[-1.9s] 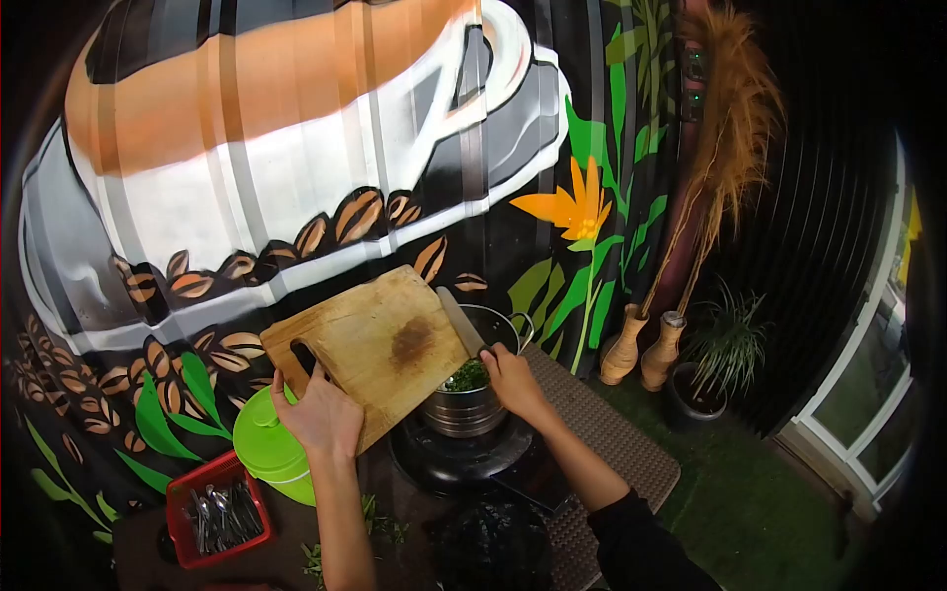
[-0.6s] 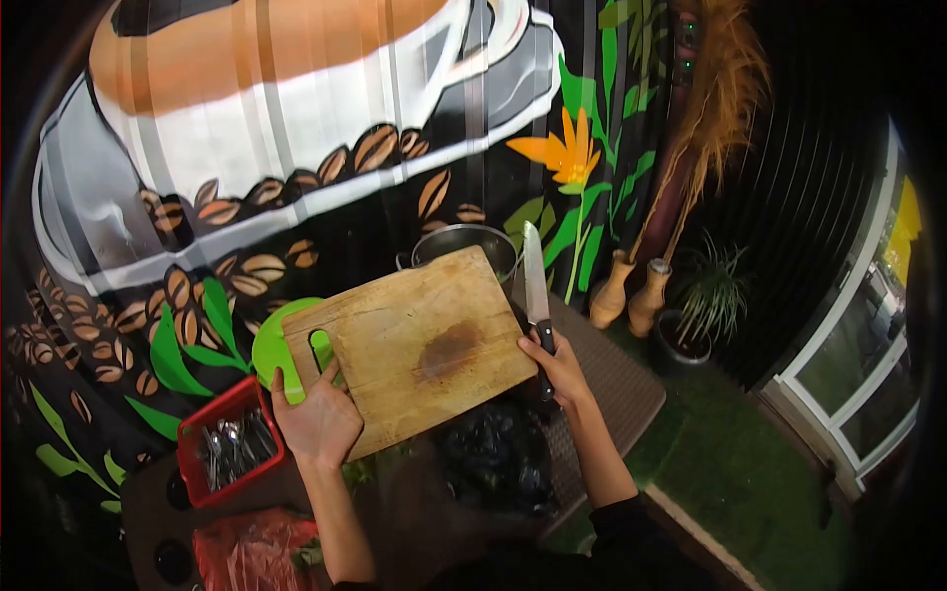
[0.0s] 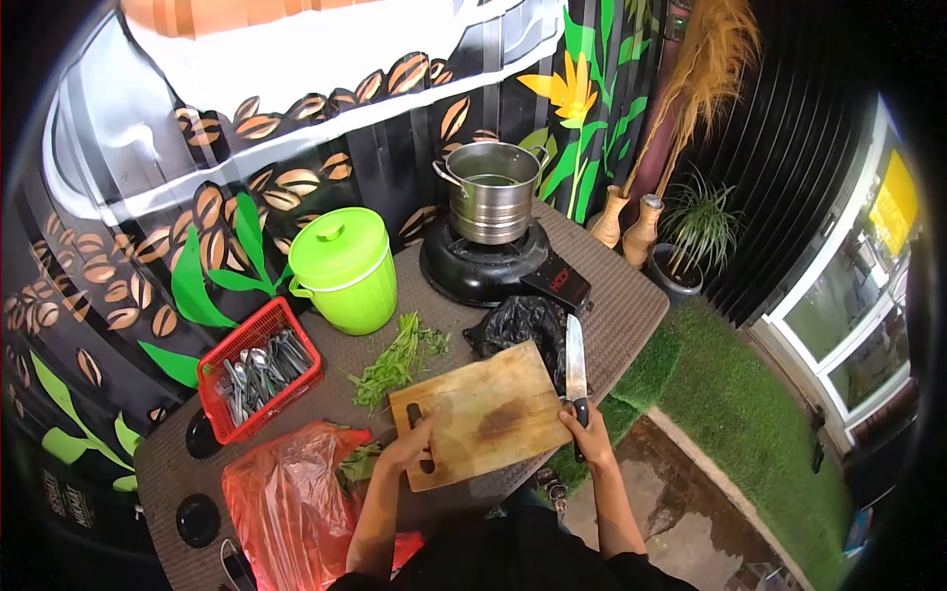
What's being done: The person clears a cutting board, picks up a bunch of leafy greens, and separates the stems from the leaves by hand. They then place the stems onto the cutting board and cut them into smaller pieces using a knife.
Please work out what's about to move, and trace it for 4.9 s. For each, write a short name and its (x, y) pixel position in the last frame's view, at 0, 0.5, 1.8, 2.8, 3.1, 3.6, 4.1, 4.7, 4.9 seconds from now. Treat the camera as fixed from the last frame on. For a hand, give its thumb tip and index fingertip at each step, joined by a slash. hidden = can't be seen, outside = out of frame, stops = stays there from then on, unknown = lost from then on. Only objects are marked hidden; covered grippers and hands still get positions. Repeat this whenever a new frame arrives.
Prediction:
wooden cutting board: (481, 415) (455, 416) stops
kitchen knife with black handle: (576, 372) (575, 420) (540, 377) (540, 392) (522, 399) (533, 386) (508, 379) (487, 361) (474, 330)
leafy green stalk: hidden hidden (412, 348) (395, 311) (386, 304) (391, 301) (389, 286) (427, 294) (462, 302)
left hand: (436, 401)/(437, 413) (426, 355)/(420, 363) (443, 345)/(440, 337) (424, 291)/(420, 278) (405, 260)/(396, 248) (389, 244)/(371, 246) (390, 223)/(386, 226) (438, 256)/(434, 246) (459, 264)/(460, 249)
right hand: (560, 410)/(571, 413) (553, 447)/(563, 451) (527, 404)/(536, 406) (527, 418)/(535, 421) (516, 429)/(526, 429) (525, 420)/(530, 415) (505, 413)/(508, 410) (480, 395)/(481, 388) (454, 370)/(462, 357)

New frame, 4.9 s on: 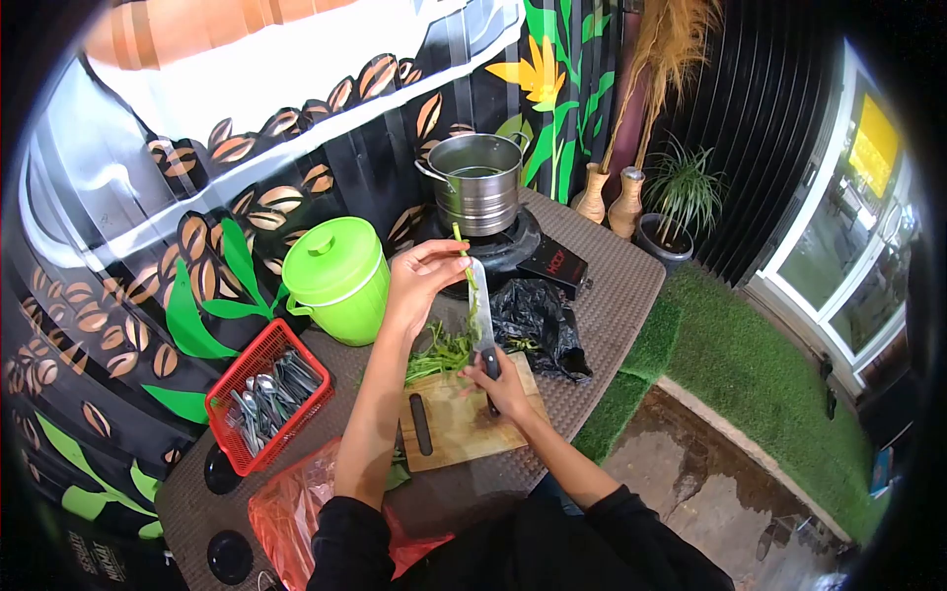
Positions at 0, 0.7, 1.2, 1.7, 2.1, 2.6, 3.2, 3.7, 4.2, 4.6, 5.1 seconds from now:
kitchen knife with black handle: (482, 322) (506, 310) (542, 307) (562, 344) (558, 371) (552, 344) (591, 279) (545, 316) (545, 280) (573, 299) (543, 329)
leafy green stalk: (471, 295) (504, 339) (507, 338) (530, 353) (498, 373) (481, 377) (464, 308) (460, 332) (475, 327) (467, 338) (505, 359)
black plastic bag: (534, 322) (534, 322) (534, 322) (534, 322) (534, 322) (534, 322) (526, 303) (511, 339) (514, 317) stops
left hand: (462, 257)/(460, 242) (350, 232)/(343, 222) (441, 332)/(447, 347) (498, 352)/(501, 339) (482, 340)/(491, 343) (500, 354)/(496, 348) (483, 289)/(479, 285) (474, 330)/(459, 324) (485, 329)/(470, 299) (466, 334)/(466, 318) (504, 362)/(503, 340)
right hand: (468, 366)/(474, 351) (492, 337)/(491, 332) (523, 331)/(521, 328) (552, 350)/(549, 351) (546, 400)/(547, 400) (566, 371)/(569, 355) (587, 306)/(583, 302) (550, 356)/(544, 350) (546, 308)/(550, 290) (568, 327)/(565, 317) (543, 366)/(546, 359)

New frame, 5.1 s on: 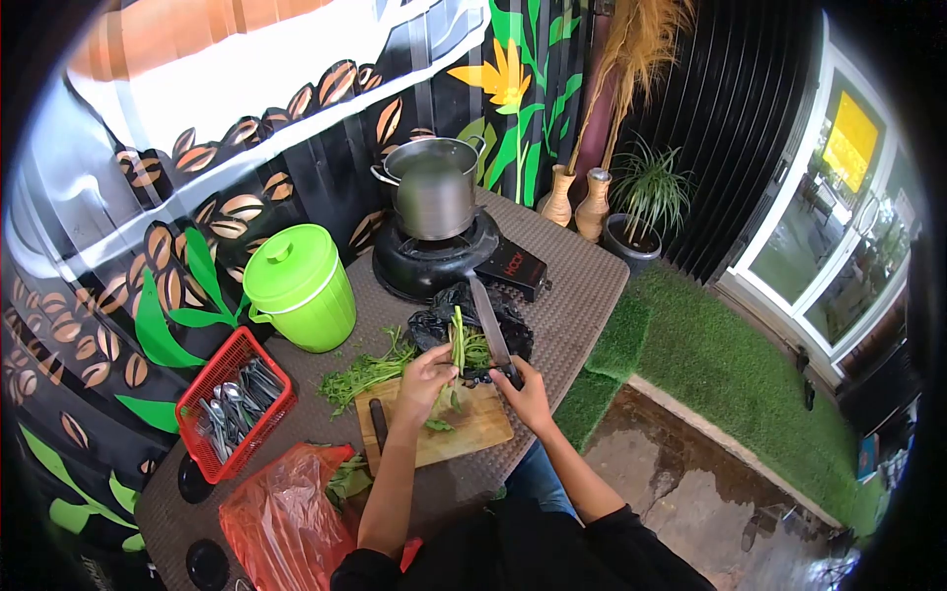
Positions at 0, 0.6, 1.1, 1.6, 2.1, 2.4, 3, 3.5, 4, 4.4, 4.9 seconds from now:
kitchen knife with black handle: (493, 331) (489, 298) (492, 298) (498, 339) (485, 366) (462, 354) (466, 317) (484, 295) (475, 312) (478, 338) (491, 341)
leafy green stalk: (456, 362) (452, 363) (455, 357) (453, 381) (455, 379) (457, 386) (447, 375) (435, 364) (445, 374) (443, 370) (450, 373)
left hand: (455, 365)/(454, 343) (452, 366)/(452, 348) (453, 356)/(448, 341) (458, 357)/(457, 343) (457, 358)/(455, 347) (465, 365)/(462, 355) (454, 360)/(451, 347) (436, 353)/(432, 343) (442, 359)/(443, 350) (437, 345)/(443, 339) (446, 350)/(453, 342)
right hand: (493, 368)/(497, 362) (482, 335)/(484, 340) (497, 327)/(491, 328) (515, 367)/(498, 368) (507, 387)/(515, 357) (492, 378)/(498, 341) (489, 344)/(488, 320) (493, 309)/(483, 310) (491, 327)/(485, 327) (499, 354)/(480, 351) (516, 359)/(492, 362)

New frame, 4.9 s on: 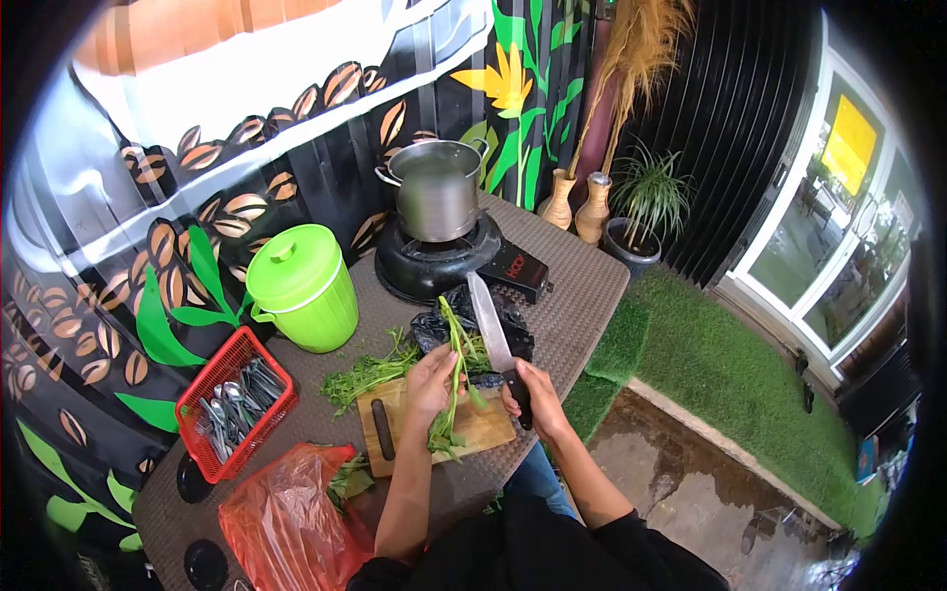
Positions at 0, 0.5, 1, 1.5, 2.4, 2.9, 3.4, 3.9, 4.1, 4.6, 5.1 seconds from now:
kitchen knife with black handle: (496, 340) (464, 358) (468, 348) (508, 318) (493, 309) (506, 329) (504, 333) (505, 345) (492, 355) (475, 361) (472, 368)
leafy green stalk: (454, 372) (468, 376) (473, 373) (471, 371) (476, 387) (475, 384) (471, 387) (495, 399) (497, 420) (475, 406) (445, 409)
left hand: (451, 349)/(457, 341) (465, 354)/(467, 340) (472, 356)/(478, 347) (473, 355)/(476, 345) (481, 350)/(479, 337) (488, 352)/(485, 334) (485, 352)/(486, 336) (480, 351)/(479, 340) (478, 356)/(478, 343) (471, 369)/(468, 358) (455, 400)/(455, 392)
right hand: (520, 358)/(497, 361) (495, 377)/(492, 351) (496, 371)/(493, 347) (525, 342)/(513, 337) (486, 351)/(489, 350) (531, 341)/(506, 350) (530, 345)/(510, 361) (529, 370)/(501, 365) (514, 381)/(497, 371) (497, 385)/(489, 363) (496, 376)/(488, 395)

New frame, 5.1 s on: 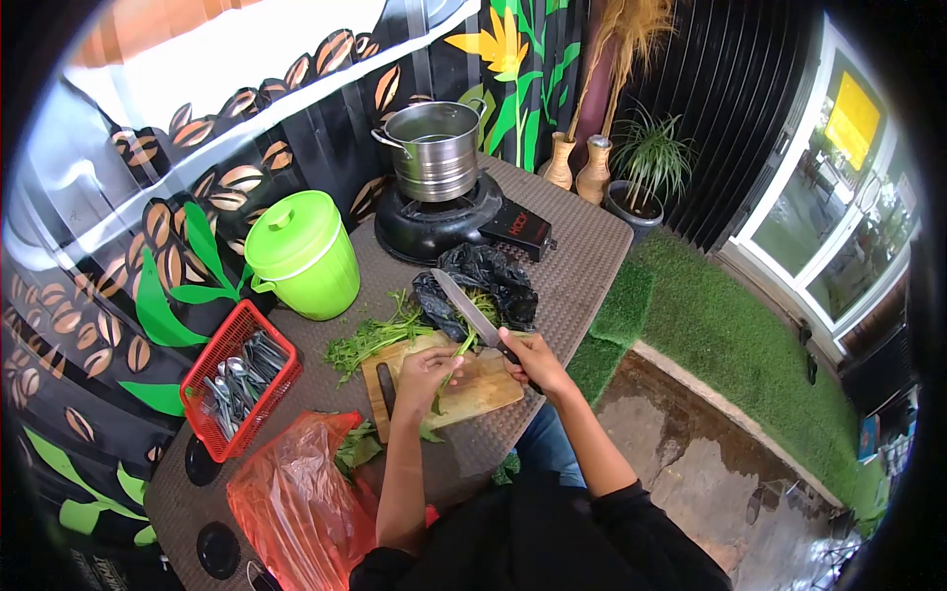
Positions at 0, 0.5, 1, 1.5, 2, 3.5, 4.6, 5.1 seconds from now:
kitchen knife with black handle: (478, 322) (499, 320) (456, 331) (461, 312) (477, 330) (475, 350) (440, 340) (451, 332)
leafy green stalk: (451, 366) (438, 358) (454, 352) (459, 351) (426, 367) (435, 377) (448, 367) (437, 370)
left hand: (461, 356)/(461, 349) (443, 358)/(442, 348) (462, 347)/(457, 340) (468, 348)/(463, 340) (428, 341)/(428, 337) (431, 335)/(425, 332) (441, 344)/(440, 332) (435, 350)/(437, 339)
right hand: (503, 330)/(495, 350) (519, 327)/(520, 359) (485, 352)/(490, 317) (483, 334)/(486, 315) (496, 331)/(483, 354) (490, 348)/(464, 372) (465, 354)/(457, 335) (473, 339)/(482, 376)

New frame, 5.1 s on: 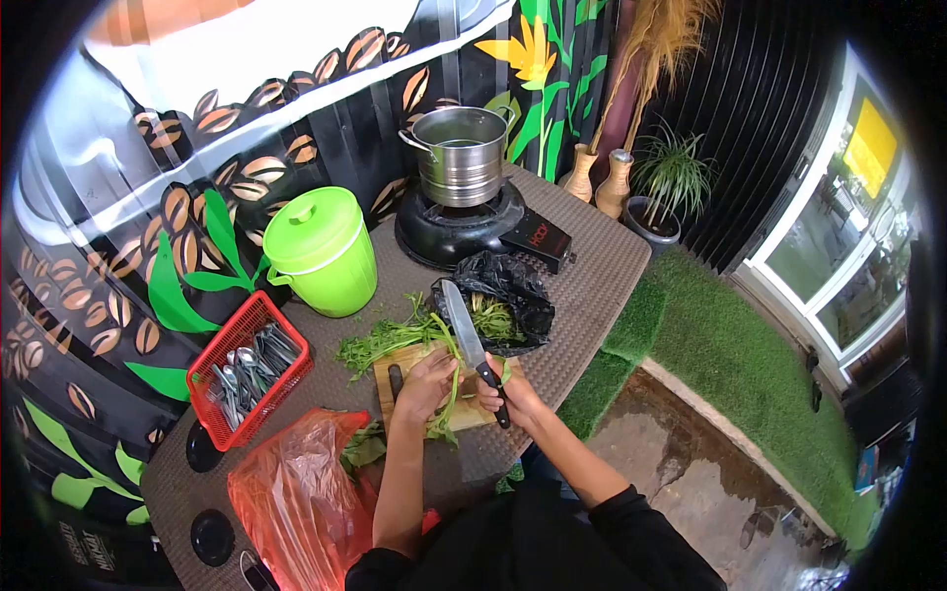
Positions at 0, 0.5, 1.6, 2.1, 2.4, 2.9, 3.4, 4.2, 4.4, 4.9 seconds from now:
kitchen knife with black handle: (469, 340) (490, 330) (461, 382) (456, 375) (462, 356) (457, 355) (456, 351) (484, 355) (470, 363) (463, 367)
leafy green stalk: (451, 377) (443, 386) (451, 365) (450, 369) (461, 373) (466, 371) (468, 394) (447, 369) stops
left hand: (452, 356)/(454, 346) (445, 365)/(446, 354) (444, 339)/(436, 332) (442, 339)/(435, 333) (446, 348)/(447, 336) (457, 354)/(455, 338) (454, 356)/(443, 336) (432, 350)/(436, 342) stops
right hand: (491, 349)/(496, 386) (512, 333)/(484, 344) (475, 391)/(465, 382) (479, 386)/(462, 382) (483, 372)/(472, 362) (480, 375)/(482, 367) (475, 376)/(476, 367) (502, 365)/(484, 369) (492, 376)/(476, 377) (488, 382)/(476, 374)

